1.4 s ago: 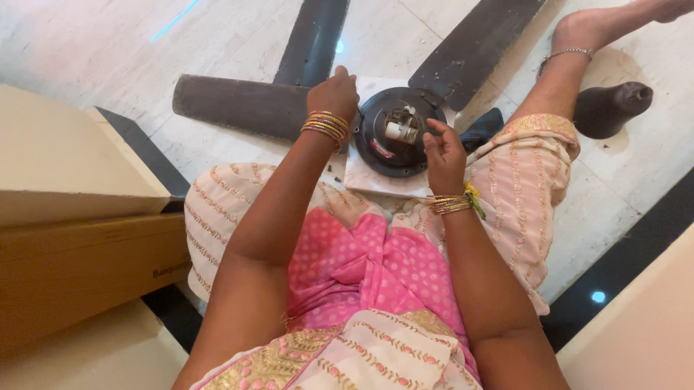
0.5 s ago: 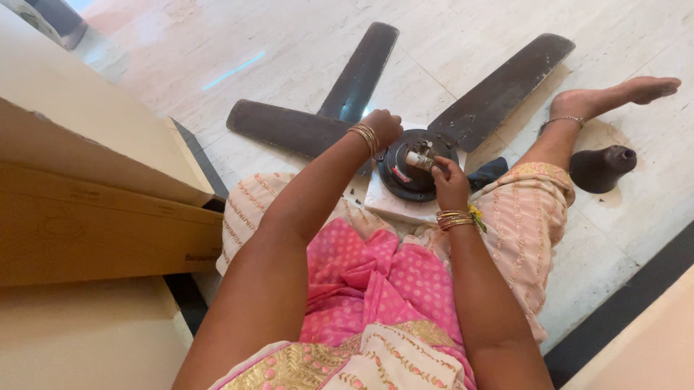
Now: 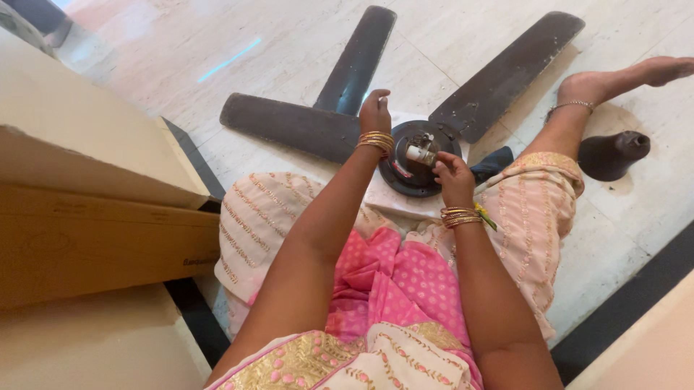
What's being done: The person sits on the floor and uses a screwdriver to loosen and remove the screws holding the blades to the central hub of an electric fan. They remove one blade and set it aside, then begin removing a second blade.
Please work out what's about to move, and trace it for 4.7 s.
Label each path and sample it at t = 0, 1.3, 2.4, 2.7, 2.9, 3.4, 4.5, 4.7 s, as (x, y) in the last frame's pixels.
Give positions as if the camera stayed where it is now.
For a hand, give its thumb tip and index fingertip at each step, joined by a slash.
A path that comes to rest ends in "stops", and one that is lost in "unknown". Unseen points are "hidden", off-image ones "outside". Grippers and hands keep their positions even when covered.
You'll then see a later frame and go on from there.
dark fan blade: (293, 126) (293, 126) (295, 118) (288, 117) stops
green-handled screwdriver: hidden hidden (400, 119) (389, 120) (386, 121) (388, 121) (366, 126) (366, 127)
left hand: (386, 95)/(388, 90) (389, 81)/(392, 81) (352, 147)/(347, 150) (355, 150)/(351, 156) (362, 154)/(355, 157) (366, 160)/(356, 160) stops
right hand: (439, 162)/(439, 154) (439, 160)/(440, 151) (397, 119)/(404, 100) (387, 122)/(390, 103) (383, 123)/(387, 105) (384, 121)/(389, 103) (360, 123)/(372, 116) (360, 114)/(360, 106)

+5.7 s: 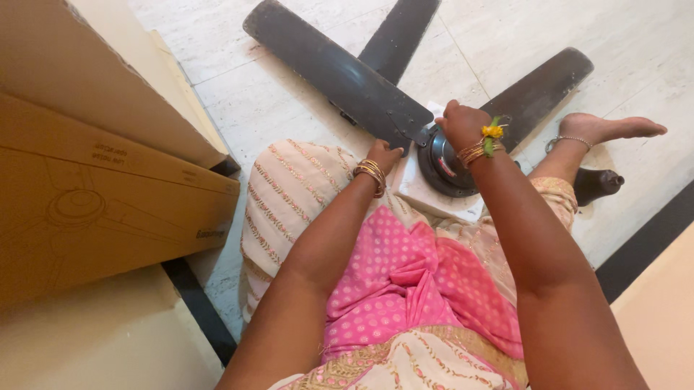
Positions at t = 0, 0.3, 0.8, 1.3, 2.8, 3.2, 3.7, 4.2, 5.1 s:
dark fan blade: (339, 76) (338, 74) (338, 78) (343, 75) (322, 88) stops
green-handled screwdriver: (438, 125) (453, 129) (437, 128) (456, 137) (451, 126) (454, 125) (446, 126) (438, 127) (438, 126)
left hand: (402, 149)/(388, 145) (404, 150)/(388, 144) (401, 152)/(386, 145) (393, 137)/(374, 136) (391, 141)/(386, 147) stops
right hand: (439, 121)/(453, 118) (454, 119)/(462, 121) (444, 126)/(445, 124) (450, 144)/(461, 132) (455, 132)/(457, 129) (457, 134)/(456, 129) (456, 130)/(451, 129) (450, 130)/(453, 130) (448, 127)/(443, 125)

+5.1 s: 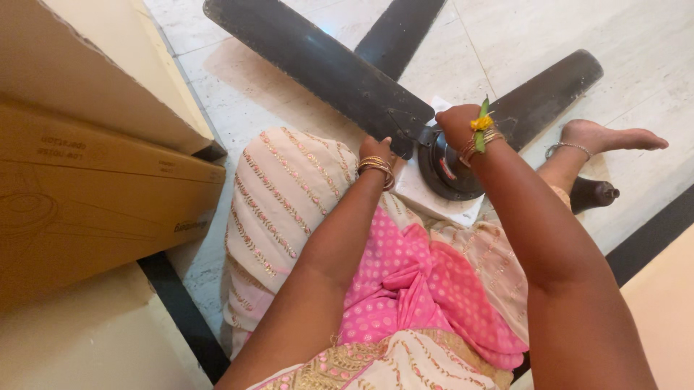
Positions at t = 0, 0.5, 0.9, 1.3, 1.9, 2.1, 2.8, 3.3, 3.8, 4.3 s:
green-handled screwdriver: (439, 127) (449, 130) (447, 130) (446, 129) (458, 213) (476, 209) (470, 206) stops
left hand: (390, 138)/(386, 140) (389, 138)/(383, 140) (390, 137)/(383, 140) (389, 137)/(382, 141) (386, 138)/(383, 143) (386, 159)/(374, 156) (385, 201)/(380, 196) (383, 180)/(386, 175) (387, 175)/(390, 168) (378, 173)/(376, 169)
right hand: (450, 128)/(445, 125) (445, 131)/(458, 135) (444, 132)/(446, 135) (448, 131)/(452, 138) (441, 211)/(448, 203) (461, 206)/(463, 203) (455, 204)/(456, 202) stops

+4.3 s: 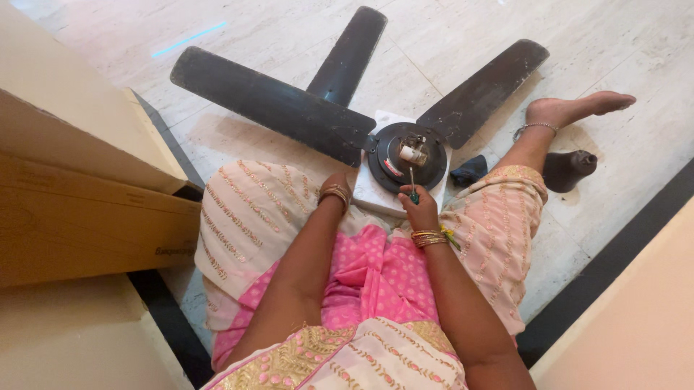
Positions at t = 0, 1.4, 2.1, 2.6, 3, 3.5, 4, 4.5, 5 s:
dark fan blade: (274, 105) (274, 105) (274, 105) (274, 105) (264, 100) (261, 101) stops
green-handled screwdriver: (413, 192) (367, 195) (371, 198) (388, 188) (371, 140) (365, 134) stops
left hand: (345, 187)/(343, 184) (359, 192)/(361, 183) (360, 193)/(360, 186) (331, 161)/(327, 160) (327, 154)/(312, 158) (337, 156)/(336, 157) stops
right hand: (400, 195)/(402, 190) (355, 199)/(354, 187) (362, 201)/(362, 196) (377, 191)/(379, 183) (368, 148)/(371, 144) (366, 143)/(366, 139) stops

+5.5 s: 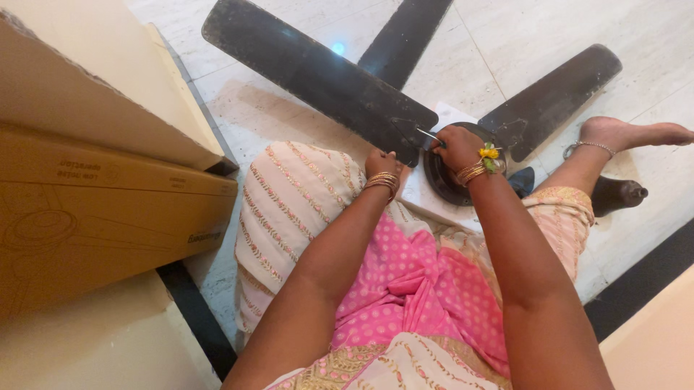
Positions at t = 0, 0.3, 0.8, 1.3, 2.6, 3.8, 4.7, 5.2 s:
green-handled screwdriver: (438, 140) (440, 139) (440, 141) (461, 139) (458, 149) (454, 142) (447, 141) (447, 142)
right hand: (435, 150)/(436, 148) (437, 150)/(440, 147) (434, 151)/(437, 150) (456, 142)/(462, 125) (463, 152)/(455, 148) (465, 145)/(454, 148) (462, 144)/(455, 147) (448, 148)/(455, 145)

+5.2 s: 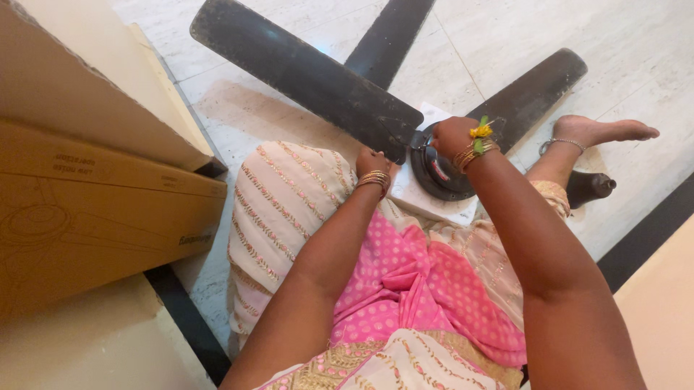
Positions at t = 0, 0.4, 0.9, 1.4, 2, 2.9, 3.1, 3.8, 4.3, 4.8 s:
left hand: (383, 152)/(381, 156) (383, 151)/(381, 156) (382, 152)/(380, 156) (381, 151)/(379, 155) (382, 151)/(380, 156) (383, 144)/(348, 134) (404, 142)/(390, 127) (435, 154)/(427, 147) (428, 148)/(429, 149) (427, 151)/(427, 149)
right hand: (434, 145)/(440, 143) (448, 144)/(442, 144) (448, 141)/(437, 143) (442, 142)/(437, 144) (442, 147)/(441, 144) (428, 147)/(440, 136) (426, 146)/(441, 135) (452, 165)/(447, 152) (429, 135)/(435, 129) (431, 134)/(447, 135)

